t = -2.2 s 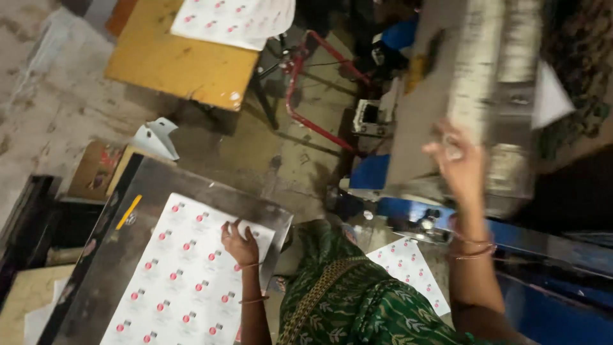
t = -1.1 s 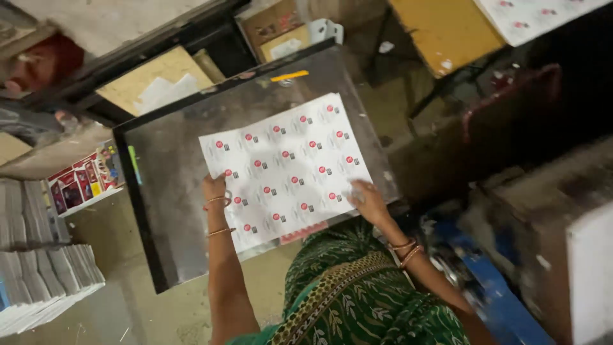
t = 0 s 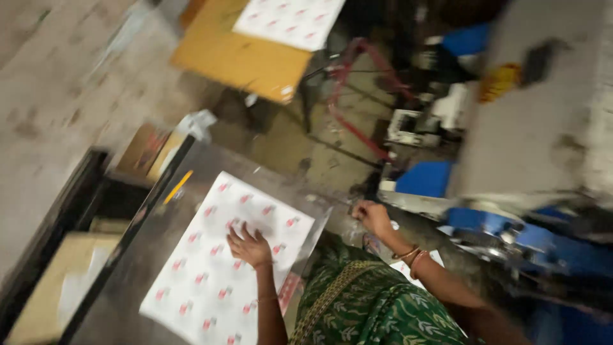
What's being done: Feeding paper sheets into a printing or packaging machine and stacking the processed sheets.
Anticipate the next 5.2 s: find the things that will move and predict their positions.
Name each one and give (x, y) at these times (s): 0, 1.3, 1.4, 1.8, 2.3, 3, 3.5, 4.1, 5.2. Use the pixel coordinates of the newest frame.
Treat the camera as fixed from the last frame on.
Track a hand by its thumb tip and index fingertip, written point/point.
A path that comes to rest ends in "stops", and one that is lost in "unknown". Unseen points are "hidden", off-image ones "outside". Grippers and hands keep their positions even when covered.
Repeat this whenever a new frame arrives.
white sheet with red logos: hidden (207, 282) (211, 292) (230, 274) (219, 252) (219, 252) (219, 252) (219, 252) hidden
white sheet with red logos: hidden hidden hidden hidden hidden (523, 70) (403, 130) (429, 133) hidden
left hand: (254, 231)/(241, 224) (178, 317)/(170, 316) (175, 328)/(170, 329) (167, 298)/(165, 292) (216, 247)/(202, 242) (302, 207)/(296, 197) (297, 159)/(297, 156) (322, 211)/(301, 174) unknown
right hand: (359, 213)/(359, 209) (289, 263)/(277, 251) (295, 271)/(280, 256) (320, 245)/(310, 215) (334, 226)/(332, 215) (474, 115)/(511, 107) (330, 162)/(351, 135) (337, 152)/(335, 140) (576, 142)/(587, 155)

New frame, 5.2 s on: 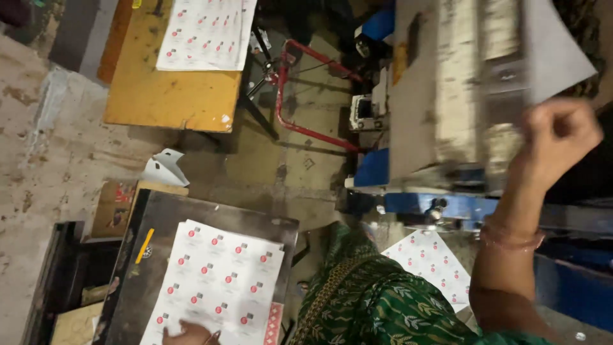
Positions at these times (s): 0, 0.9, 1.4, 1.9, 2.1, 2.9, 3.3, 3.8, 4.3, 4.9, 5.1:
white sheet with red logos: (556, 53) (211, 260) (202, 317) (217, 312) (210, 296) (210, 296) (210, 296) hidden hidden hidden hidden
white sheet with red logos: hidden hidden hidden hidden hidden (377, 93) (222, 247) (214, 323) (217, 305) (213, 286) (213, 286)
white sheet with red logos: hidden hidden hidden hidden hidden (359, 45) (359, 45) (359, 45) (359, 45) (359, 45) (542, 30)
right hand: (519, 108)/(534, 118) (268, 257)/(260, 251) (294, 271)/(264, 241) (304, 249)/(287, 226) (325, 234)/(323, 229) (341, 140)/(359, 126) (277, 247)/(269, 241) (303, 258)/(280, 232) (309, 242)/(296, 221) (520, 95)/(511, 100) (497, 72)/(551, 56)

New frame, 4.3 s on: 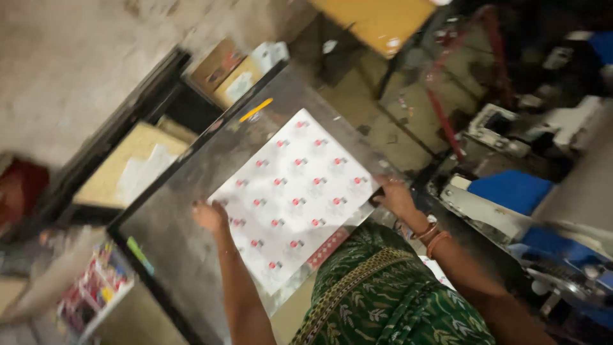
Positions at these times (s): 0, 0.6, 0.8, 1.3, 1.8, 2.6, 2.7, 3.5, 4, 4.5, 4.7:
white sheet with red logos: (289, 198) (298, 180) (298, 180) (298, 180) hidden hidden hidden hidden hidden hidden hidden
white sheet with red logos: outside outside outside (472, 109) (278, 197) (286, 189) (289, 181) (289, 181) (289, 181) hidden hidden
white sheet with red logos: hidden hidden hidden outside hidden hidden hidden outside (338, 157) (287, 199) (290, 196)
left hand: (217, 199)/(207, 194) (350, 151)/(347, 139) (360, 155)/(357, 141) (372, 174)/(360, 159) (227, 226)/(223, 224) (207, 201)/(197, 204) (208, 190)/(193, 198) (378, 146)/(375, 137) (264, 174)/(257, 176) (211, 212)/(193, 210) (212, 205)/(209, 198)
right hand: (377, 199)/(377, 174) outside outside (412, 163)/(411, 154) (350, 206)/(344, 188) (384, 192)/(385, 168) (406, 187)/(406, 168) (539, 126)/(570, 121) (378, 185)/(372, 173) (368, 207)/(366, 172) (370, 197)/(370, 171)

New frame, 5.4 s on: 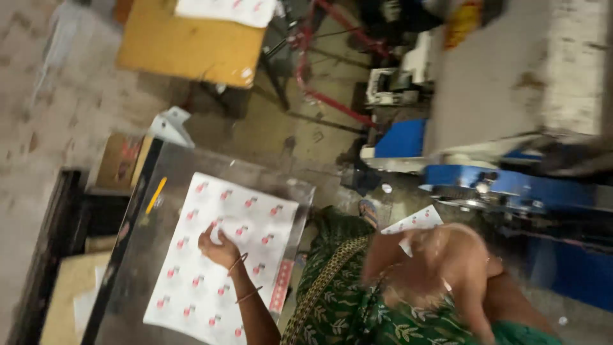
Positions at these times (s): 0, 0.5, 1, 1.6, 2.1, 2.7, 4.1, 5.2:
white sheet with red logos: hidden (556, 33) (297, 159) (232, 269) (242, 257) (227, 241) hidden hidden
white sheet with red logos: hidden hidden (397, 70) (397, 70) (397, 70) (397, 70) (228, 281) (233, 227)
left hand: (220, 230)/(210, 228) (260, 206)/(252, 200) (260, 224)/(263, 229) (188, 325)/(167, 339) (178, 292)/(169, 291) (270, 192)/(259, 184) (183, 310)/(166, 309) (274, 189)/(267, 183)
right hand: (468, 236)/(423, 217) (509, 74)/(550, 77) (292, 242)/(274, 226) (305, 237)/(282, 209) (317, 217)/(301, 198) (510, 94)/(554, 64) (332, 220)/(304, 203) (594, 52)/outside

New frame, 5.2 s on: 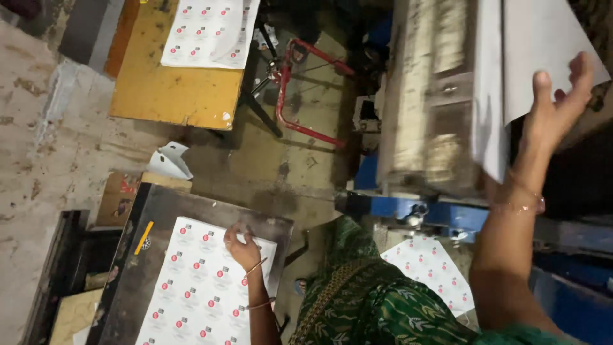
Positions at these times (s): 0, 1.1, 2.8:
white sheet with red logos: (546, 48) (197, 341) (197, 306)
left hand: (248, 230)/(240, 224) outside (266, 224)/(261, 218)
right hand: (529, 82)/(573, 63) (277, 295)/(261, 280) (350, 136)/(373, 113)

